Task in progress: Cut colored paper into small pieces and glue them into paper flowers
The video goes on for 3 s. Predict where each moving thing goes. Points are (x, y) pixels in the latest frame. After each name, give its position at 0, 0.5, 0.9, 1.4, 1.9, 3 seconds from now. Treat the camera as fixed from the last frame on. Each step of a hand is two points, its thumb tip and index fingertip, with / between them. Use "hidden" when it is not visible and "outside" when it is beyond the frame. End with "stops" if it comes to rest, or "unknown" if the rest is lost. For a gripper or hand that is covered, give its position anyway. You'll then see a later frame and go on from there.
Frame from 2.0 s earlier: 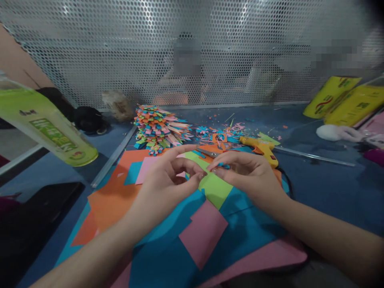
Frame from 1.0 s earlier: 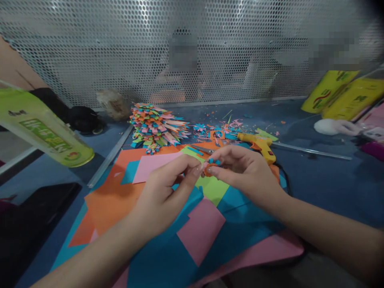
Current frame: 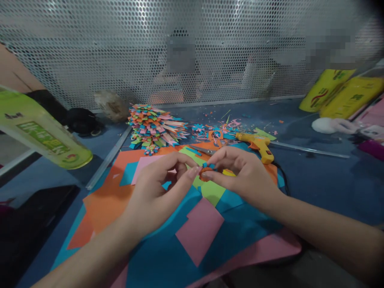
small orange, blue and pink paper flower: (205, 171) (205, 169) (208, 164) (208, 164) (198, 166) (183, 156)
left hand: (196, 170)/(198, 175) (197, 172)/(198, 178) (197, 169)/(191, 143) (194, 167)/(193, 144) (193, 161)/(200, 164) (179, 157)/(181, 151)
right hand: (200, 176)/(211, 168) (200, 173)/(212, 167) (202, 168)/(217, 152) (201, 169)/(214, 153) (207, 176)/(203, 183) (241, 144)/(260, 148)

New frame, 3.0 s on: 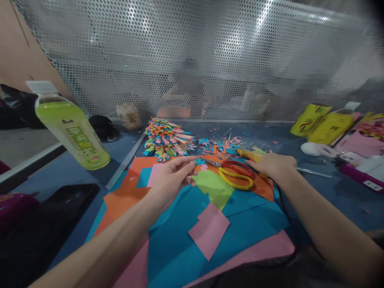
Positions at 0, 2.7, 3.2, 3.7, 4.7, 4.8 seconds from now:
yellow hot glue gun: (255, 158) hidden hidden (251, 149) (253, 141) (254, 148)
left hand: (198, 163)/(197, 159) (192, 160)/(190, 157) (192, 160)/(191, 157) (191, 160)/(190, 158) (195, 160)/(192, 159) (197, 165)/(196, 164)

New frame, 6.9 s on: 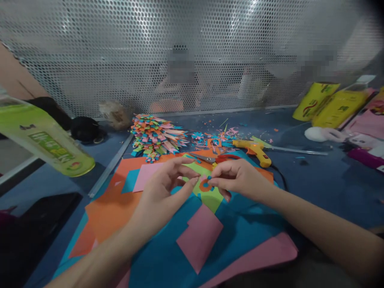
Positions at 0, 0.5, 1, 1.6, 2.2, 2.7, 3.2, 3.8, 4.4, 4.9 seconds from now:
small orange, blue and pink paper flower: (205, 184) (205, 191) (205, 192) (206, 187) (207, 184) (215, 168) (203, 181) stops
left hand: (197, 178)/(196, 166) (202, 184)/(199, 167) (204, 184)/(199, 169) (204, 181)/(196, 165) (199, 178)/(194, 165) (204, 182)/(197, 164) (194, 173)/(184, 154) (193, 174)/(189, 157) (192, 180)/(197, 155) (192, 179)/(196, 152)
right hand: (205, 187)/(211, 187) (205, 191)/(211, 194) (206, 194)/(210, 197) (207, 189)/(213, 190) (207, 183)/(214, 187) (214, 165)/(210, 167) (214, 176)/(200, 174) (209, 174)/(200, 170) (236, 136)/(234, 130) (250, 141)/(237, 127)

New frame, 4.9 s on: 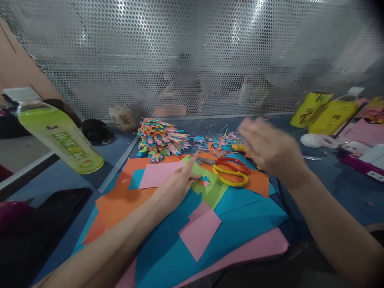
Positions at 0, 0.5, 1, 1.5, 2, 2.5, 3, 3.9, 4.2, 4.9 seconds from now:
left hand: (194, 179)/(199, 154) (189, 171)/(187, 153) (191, 177)/(196, 164) (191, 178)/(194, 162) (192, 169)/(195, 155) (195, 177)/(198, 168) (186, 168)/(186, 159) (189, 171)/(188, 149) (184, 164)/(176, 142) (185, 160)/(177, 144)
right hand: (247, 145)/(236, 132) (221, 184)/(216, 183) (219, 176)/(209, 173) (214, 173)/(207, 168) (205, 171)/(206, 166) (194, 179)/(194, 173) (185, 168)/(190, 163) (190, 152)/(191, 146) (189, 154)/(190, 150) (185, 165)/(184, 160)

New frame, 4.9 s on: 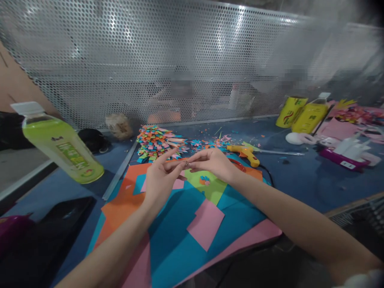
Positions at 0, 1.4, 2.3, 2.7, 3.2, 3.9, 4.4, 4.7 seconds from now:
left hand: (188, 162)/(178, 147) (182, 159)/(171, 141) (188, 170)/(193, 150) (192, 172)/(190, 150) (194, 168)/(186, 149) (186, 173)/(189, 175) (196, 179)/(204, 183) (193, 171)/(190, 171)
right hand: (188, 166)/(187, 162) (194, 160)/(192, 159) (192, 165)/(189, 160) (200, 172)/(187, 159) (198, 170)/(182, 148) (188, 177)/(176, 180) (195, 159)/(193, 159) (192, 165)/(191, 161)

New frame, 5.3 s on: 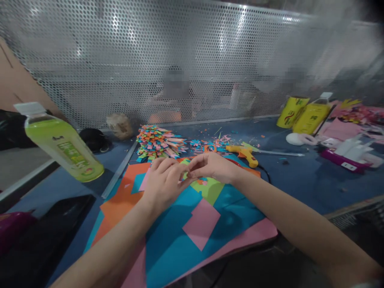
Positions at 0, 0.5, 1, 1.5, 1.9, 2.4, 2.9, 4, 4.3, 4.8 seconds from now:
small orange, blue and pink paper flower: (202, 181) (202, 181) (202, 181) (202, 181) (202, 181) (202, 181) (202, 180) (202, 166) (204, 163) (205, 162)
left hand: (195, 176)/(186, 173) (187, 168)/(180, 164) (189, 170)/(183, 170) (188, 170)/(184, 173) (188, 171)/(184, 177) (182, 172)/(185, 165) (195, 181)/(201, 175) (195, 173)/(190, 161) (191, 184)/(192, 160) (190, 178)/(192, 156)
right hand: (190, 176)/(188, 169) (202, 126)/(201, 128) unknown

